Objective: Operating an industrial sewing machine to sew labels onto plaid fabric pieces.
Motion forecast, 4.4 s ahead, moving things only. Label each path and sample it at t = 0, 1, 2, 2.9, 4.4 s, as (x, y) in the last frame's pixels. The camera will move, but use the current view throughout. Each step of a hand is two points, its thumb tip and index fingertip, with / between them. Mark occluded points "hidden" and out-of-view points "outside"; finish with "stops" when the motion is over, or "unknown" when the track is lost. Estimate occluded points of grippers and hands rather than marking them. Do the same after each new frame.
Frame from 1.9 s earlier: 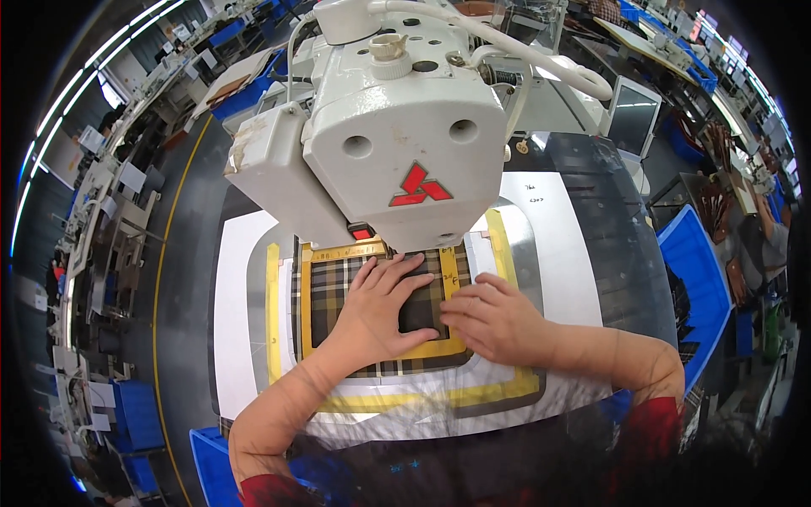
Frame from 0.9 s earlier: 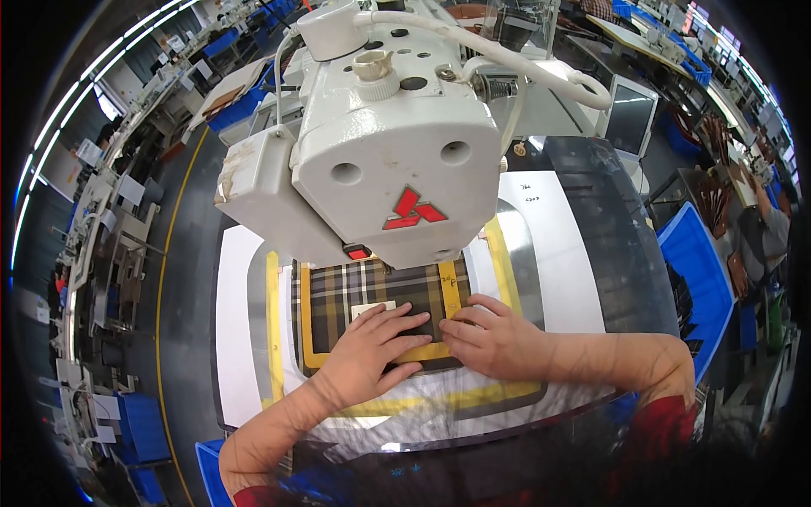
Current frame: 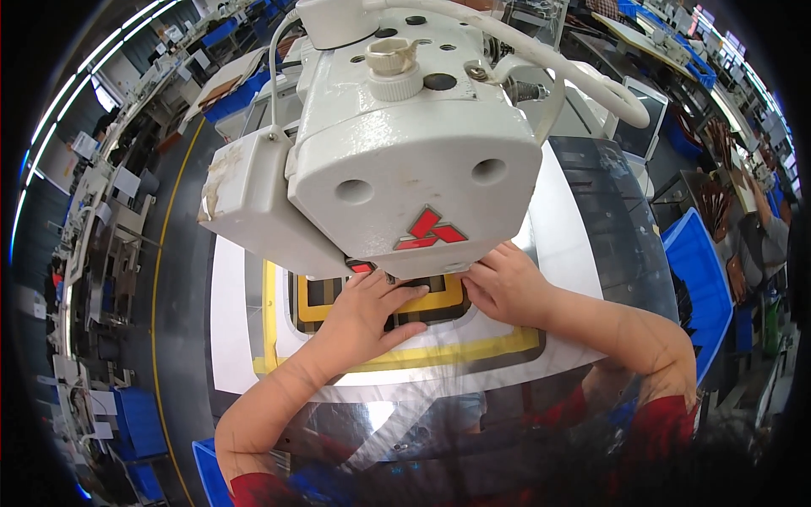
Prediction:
plaid fabric panel with label: (395, 289) (369, 266) (450, 240) (607, 223) hidden
small thin white sheet: hidden (441, 399) (468, 387) (462, 408) (422, 406)
left hand: (422, 326)/(420, 289) (412, 432)/(442, 403) (430, 417)/(465, 407) (491, 364)/(496, 305) (434, 416)/(434, 347)
right hand: (469, 285)/(461, 277) (460, 250)/(457, 243) (545, 271)/(537, 253) (620, 217)/(620, 206) (457, 386)/(444, 366)

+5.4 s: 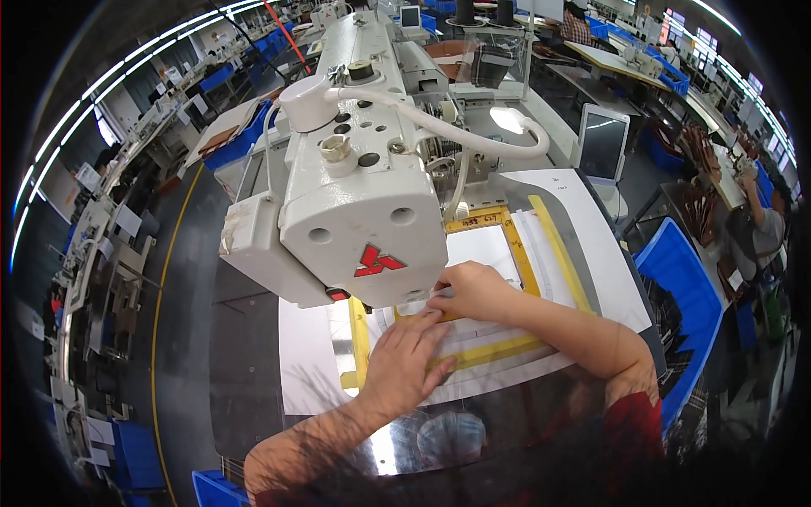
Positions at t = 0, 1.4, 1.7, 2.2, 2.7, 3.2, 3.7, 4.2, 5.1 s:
large plaid fabric panel: hidden hidden hidden hidden (253, 458) (229, 441) (184, 419) (303, 409) (338, 375)
left hand: (451, 362)/(444, 330) (459, 374)/(462, 347) (472, 371)/(478, 354) (210, 439)/(202, 438) (278, 448)/(273, 440) (220, 456)/(224, 449) (203, 426)/(206, 417) (314, 341)/(299, 320) (347, 296)/(338, 271)
right hand: (429, 305)/(441, 292) (503, 282)/(512, 279) (473, 276)/(475, 267) (478, 317)/(477, 313) (450, 385)/(442, 383) (453, 383)/(446, 381) (455, 385)/(446, 382) (445, 394)/(437, 391) (411, 379)/(388, 369)

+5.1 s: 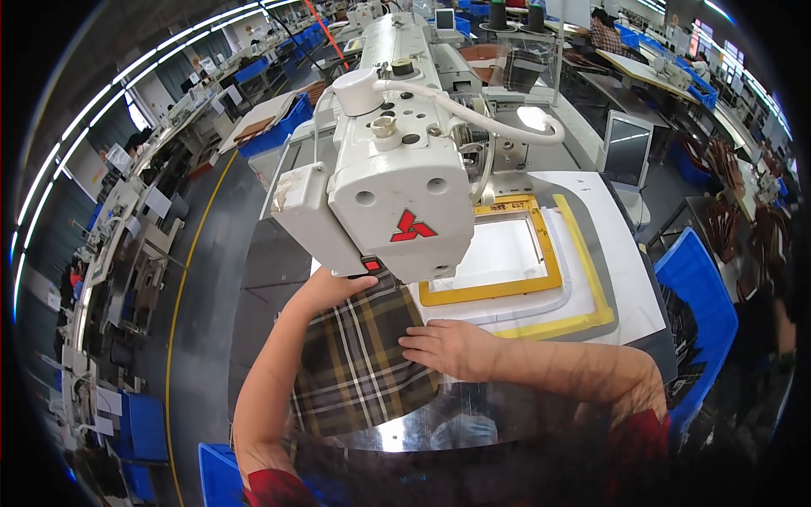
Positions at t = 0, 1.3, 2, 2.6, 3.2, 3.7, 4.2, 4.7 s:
large plaid fabric panel: (360, 355) (478, 309) (475, 265) (487, 260) stops
small plaid piece with label: hidden hidden hidden hidden hidden hidden (693, 336) (655, 341)
left hand: (375, 280)/(367, 257) (392, 275)/(398, 256) (386, 258)/(390, 241) (428, 360)/(430, 335) (442, 366)/(440, 333) (432, 369)/(432, 337) (419, 353)/(419, 329) (419, 350)/(416, 330)
right hand: (430, 362)/(409, 351) (544, 242)/(550, 236) (529, 198)/(530, 194) (536, 338)/(535, 318) (540, 334)/(543, 312) (532, 338)/(537, 316) (650, 289)/(651, 277) (665, 334)/(670, 334)

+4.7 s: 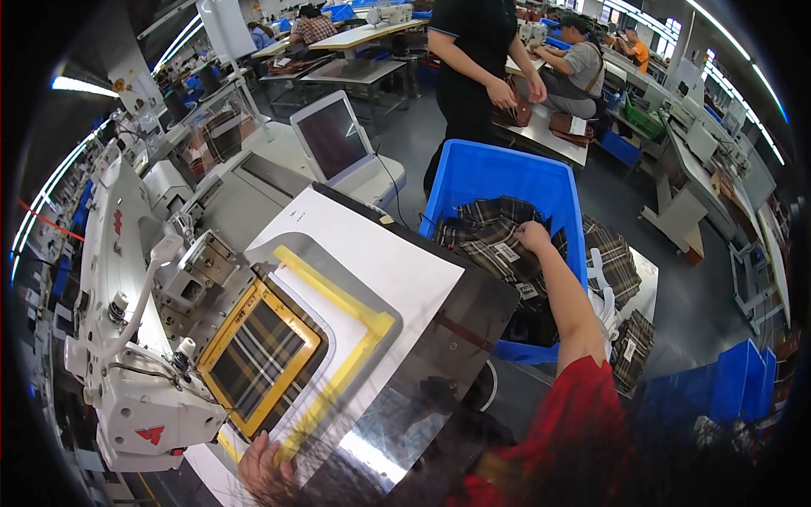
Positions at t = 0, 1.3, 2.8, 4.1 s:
small plaid piece with label: (504, 250) (266, 373) (255, 371) (252, 373)
left hand: (286, 456)/(271, 444) (234, 398)/(220, 379) (245, 407)/(235, 389) (242, 397)/(236, 380)
right hand: (510, 235)/(516, 230) (241, 349)/(244, 341) (279, 414)/(263, 411) (280, 403)/(270, 396)

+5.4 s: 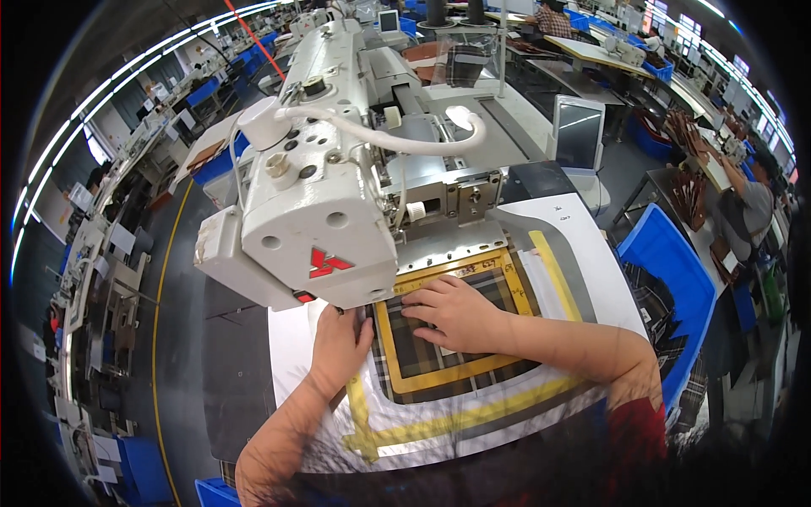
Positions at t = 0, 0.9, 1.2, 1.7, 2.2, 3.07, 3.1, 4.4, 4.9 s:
large plaid fabric panel: (444, 336) (456, 318) (456, 324) (466, 320) (461, 321) (452, 319) (450, 321) (438, 326) (438, 326)
left hand: (366, 323)/(359, 306) (410, 358)/(413, 331) (412, 359)/(417, 334) (401, 355)/(408, 332) (394, 352)/(400, 331) (396, 344)/(398, 327) (397, 343)/(399, 327) (487, 330)/(476, 323) (473, 318)/(470, 315)
right hand: (418, 333)/(409, 312) (503, 306)/(497, 287) (504, 310)/(499, 290) (497, 308)/(493, 287) (490, 313)/(489, 291) (501, 309)/(490, 290) (502, 308)/(491, 289) (492, 315)/(492, 311) (483, 313)/(480, 305)

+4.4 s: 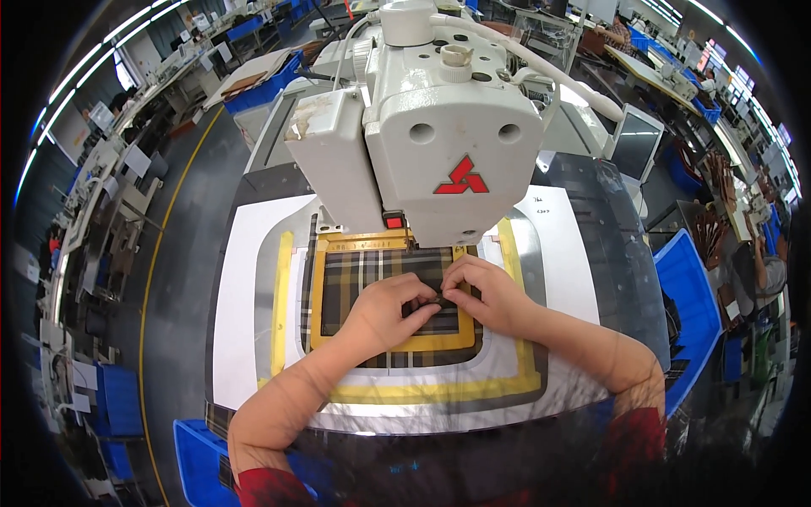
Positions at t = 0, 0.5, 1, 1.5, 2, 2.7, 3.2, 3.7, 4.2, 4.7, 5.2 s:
left hand: (437, 315)/(427, 303) (424, 297)/(423, 292) (422, 296)/(421, 292) (422, 298)/(422, 294) (422, 294)/(421, 294) (422, 298)/(421, 298) (425, 300)/(422, 298) (418, 293)/(418, 294) (419, 294)/(414, 293) (421, 297)/(421, 293) (416, 290)/(414, 281)
right hand: (449, 299)/(450, 294) (438, 294)/(435, 284) (443, 291)/(443, 286) (439, 292)/(438, 284) (443, 292)/(436, 279) (444, 289)/(444, 281) (440, 296)/(441, 292) (445, 286)/(446, 281) (436, 296)/(440, 290) stops

